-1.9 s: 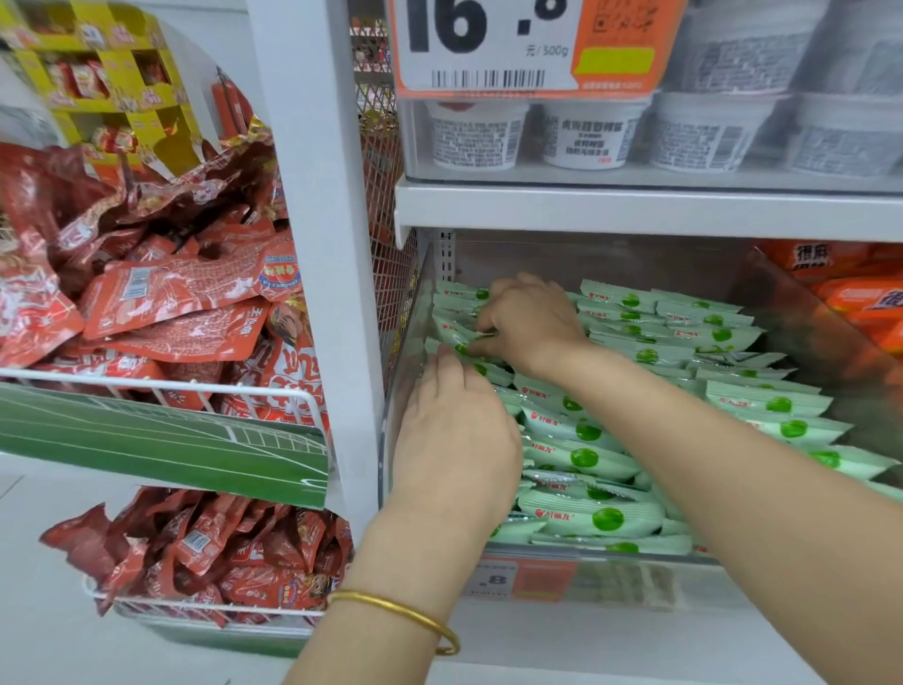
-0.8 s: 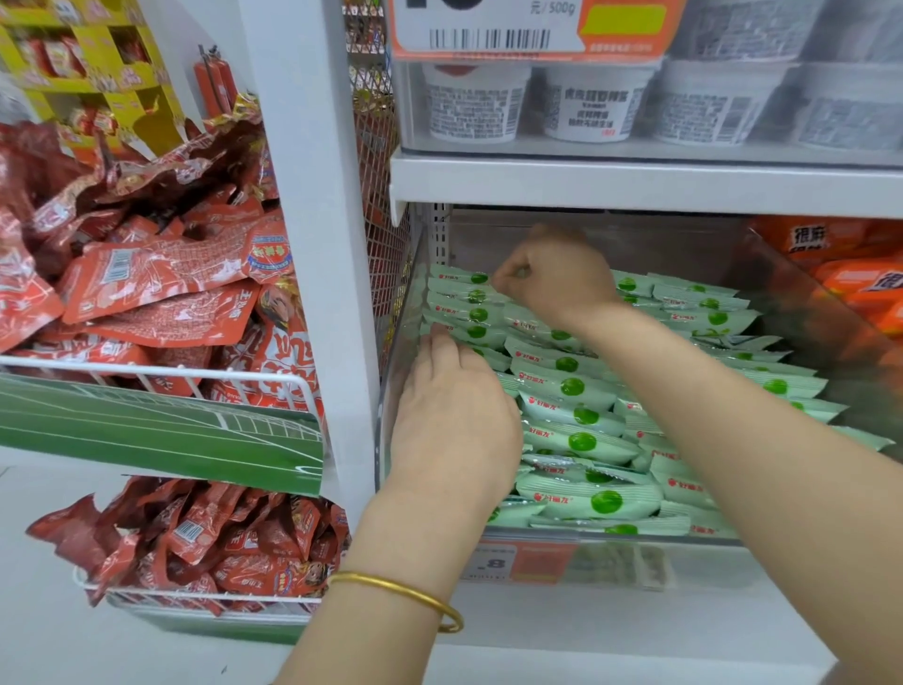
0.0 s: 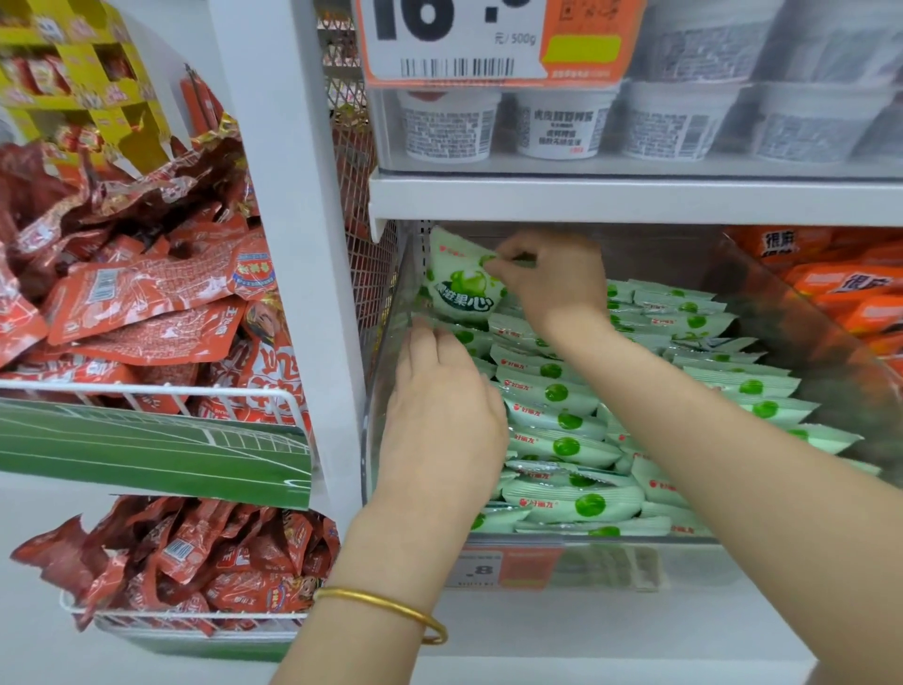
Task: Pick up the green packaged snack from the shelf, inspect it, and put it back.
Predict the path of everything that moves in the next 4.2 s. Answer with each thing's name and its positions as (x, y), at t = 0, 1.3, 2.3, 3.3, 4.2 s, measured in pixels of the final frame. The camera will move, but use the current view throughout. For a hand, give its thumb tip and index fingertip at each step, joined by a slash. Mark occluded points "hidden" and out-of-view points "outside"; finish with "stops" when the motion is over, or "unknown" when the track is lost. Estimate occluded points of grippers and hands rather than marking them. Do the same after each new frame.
green snack packet: (464, 280) (651, 386) (633, 351) (639, 372) (600, 398)
left hand: (475, 363)/(442, 321) (605, 439)/(629, 315) (633, 413)/(583, 315) (621, 430)/(614, 318) (551, 366)/(577, 351)
right hand: (484, 250)/(488, 249) (653, 322)/(641, 324) (663, 319)/(652, 329) (665, 344)/(642, 304) (599, 415)/(588, 359)

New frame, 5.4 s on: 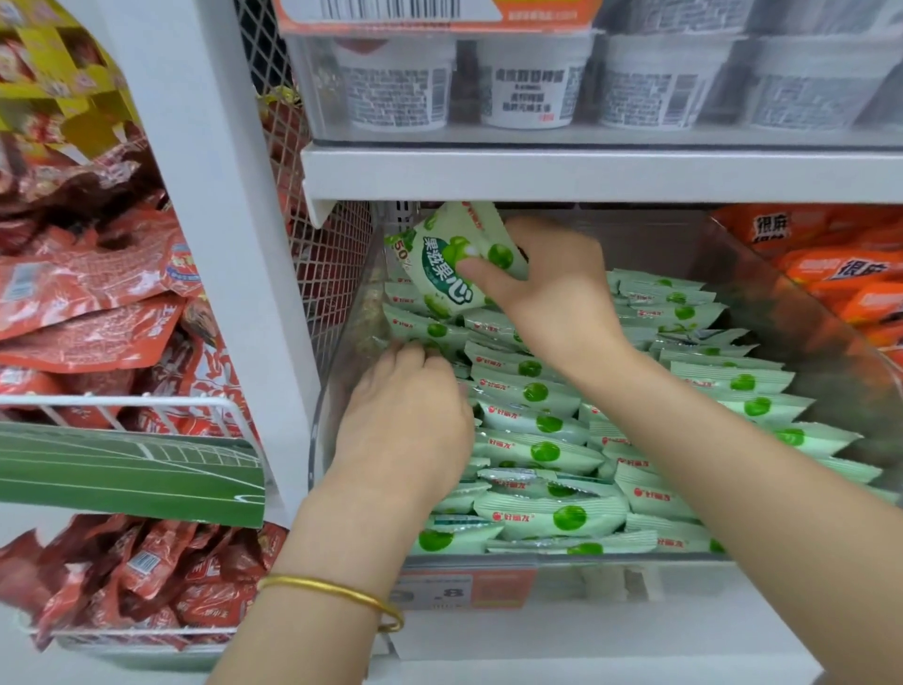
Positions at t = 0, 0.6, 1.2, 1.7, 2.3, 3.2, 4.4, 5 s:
green snack packet: (454, 260) (447, 259) (423, 316) (420, 310) (408, 312) (408, 312) hidden hidden
green snack packet: hidden hidden hidden hidden (407, 288) (412, 294) (542, 316) (602, 368)
left hand: (454, 367)/(438, 366) (446, 374)/(438, 368) (445, 376)/(432, 348) (440, 376)/(428, 359) (427, 374)/(423, 359) (425, 365)/(422, 331) (488, 292)/(457, 258) (609, 420)/(602, 279)
right hand: (457, 249)/(475, 258) (442, 246)/(467, 250) (413, 324)/(434, 307) (420, 312)/(425, 280) (435, 293)/(431, 301) (422, 325)/(421, 317) (580, 286)/(583, 288) (634, 314)/(632, 260)

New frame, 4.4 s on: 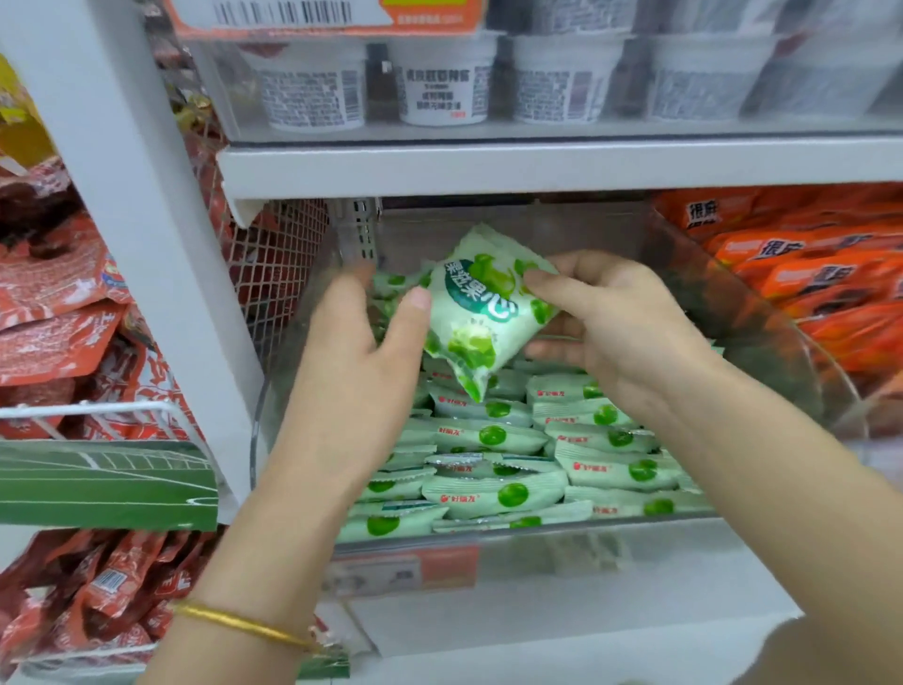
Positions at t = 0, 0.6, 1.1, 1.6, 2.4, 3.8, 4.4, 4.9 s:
green snack packet: (483, 306) (537, 352) (539, 349) (544, 336) (553, 342) (417, 243) (370, 283) (358, 285)
left hand: (424, 285)/(397, 253) (539, 400)/(525, 267) (549, 426)/(532, 265) (561, 381)/(520, 291) (558, 406)/(533, 275) (417, 350)/(394, 351) (403, 358)/(385, 354) (403, 354)/(386, 342)
right hand: (517, 276)/(519, 278) (562, 299)/(559, 248) (564, 292)/(551, 263) (562, 297)/(563, 274) (570, 303)/(562, 272) (427, 233)/(446, 247) (377, 287)/(383, 263) (385, 308)/(390, 304)

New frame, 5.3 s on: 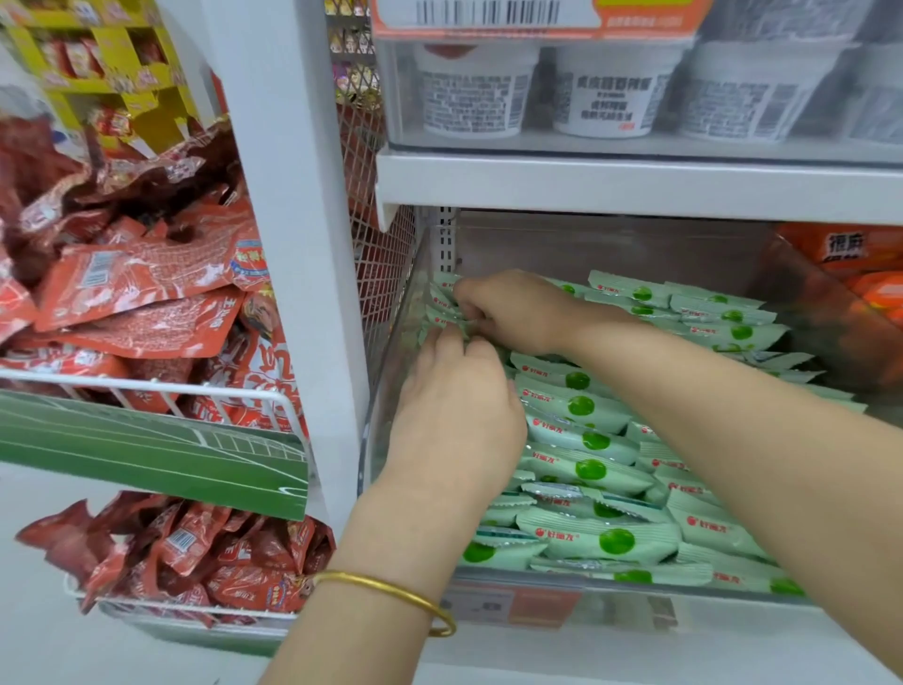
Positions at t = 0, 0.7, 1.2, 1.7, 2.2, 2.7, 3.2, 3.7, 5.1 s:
green snack packet: (444, 299) (470, 303) (470, 303) hidden hidden hidden hidden hidden hidden
green snack packet: hidden (462, 282) (487, 260) (792, 412) (812, 408) (807, 413) (792, 385) (791, 403) (556, 252)
left hand: (499, 363)/(478, 339) (503, 364)/(480, 344) (503, 344)/(468, 281) (751, 434)/(737, 299) (718, 456)/(763, 308) (703, 449)/(791, 333) (793, 496)/(730, 358) (707, 378)/(732, 336) (525, 354)/(496, 321)
right hand: (475, 318)/(470, 319) (478, 266)/(490, 259) (510, 226)/(508, 239) (810, 336)/(818, 352) (826, 347)/(836, 271) (839, 347)/(813, 312) (809, 360)/(814, 340) (808, 354)/(782, 343) (554, 248)/(599, 255)

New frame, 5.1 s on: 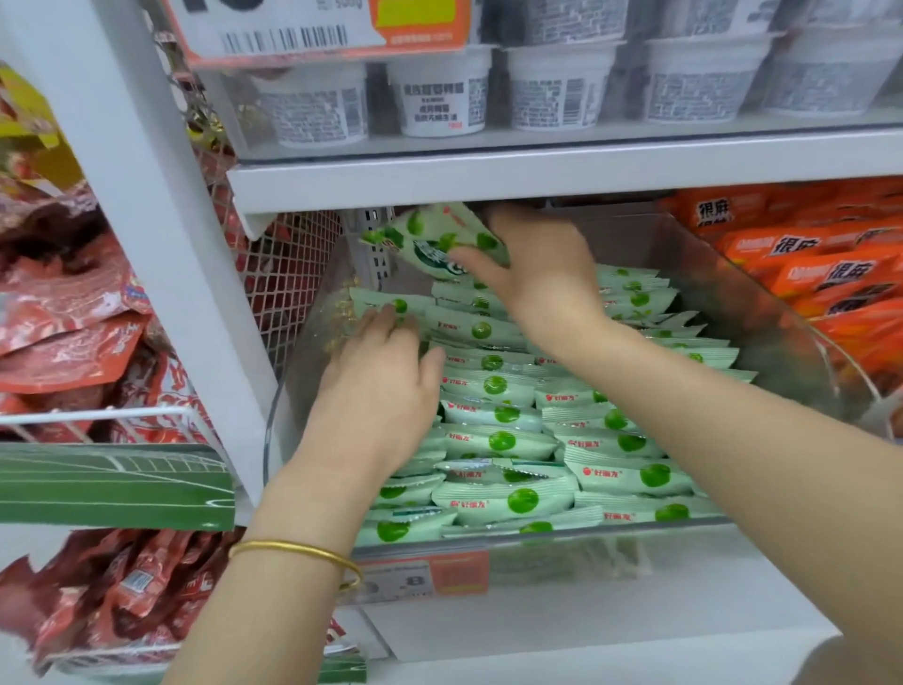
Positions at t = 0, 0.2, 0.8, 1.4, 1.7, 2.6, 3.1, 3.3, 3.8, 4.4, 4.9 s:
green snack packet: (440, 243) (403, 255) (384, 276) (372, 290) (372, 289) (395, 288) stops
green snack packet: (505, 499) (505, 499) (505, 499) (505, 499) (505, 499) (505, 499) (505, 499) (510, 504) (534, 468) (568, 391) (562, 363)
left hand: (434, 342)/(410, 316) (438, 345)/(410, 315) (430, 351)/(408, 331) (422, 345)/(401, 330) (419, 350)/(396, 336) (469, 392)/(447, 355) (467, 405)/(460, 355) (464, 407)/(460, 355) (466, 414)/(459, 367) (574, 433)/(551, 261) (597, 454)/(566, 288)
right hand: (445, 241)/(487, 243) (406, 248)/(427, 229) (394, 293)/(400, 281) (398, 299)/(395, 299) (402, 297)/(398, 297) (540, 516)/(535, 499) (548, 487)/(552, 496) (553, 482)/(554, 486) (596, 411)/(601, 424) (621, 296)/(619, 311) (607, 347)/(601, 285)

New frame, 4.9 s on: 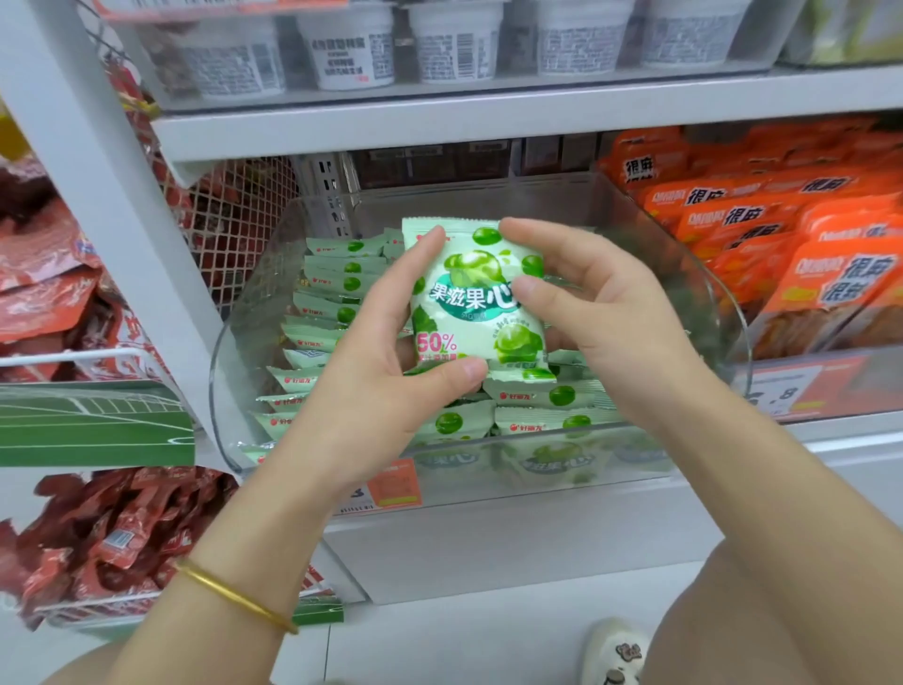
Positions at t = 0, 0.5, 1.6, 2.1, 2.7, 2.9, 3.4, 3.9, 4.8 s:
green snack packet: (476, 298) (501, 290) (503, 295) (503, 286) (466, 299) (483, 288) (460, 364) (446, 408) (436, 418)
left hand: (496, 368)/(461, 223) (483, 346)/(469, 257) (507, 364)/(487, 220) (488, 333)/(464, 225) (390, 297)/(415, 289) (369, 323)/(386, 294) (354, 315)/(383, 304) (395, 304)/(409, 334) (433, 414)/(417, 378)
right hand: (510, 279)/(501, 223) (535, 270)/(530, 220) (522, 260)/(511, 224) (519, 265)/(520, 229) (490, 296)/(497, 266) (505, 291)/(516, 273) (460, 361)/(454, 329) (427, 406)/(434, 375) (441, 434)/(464, 426)

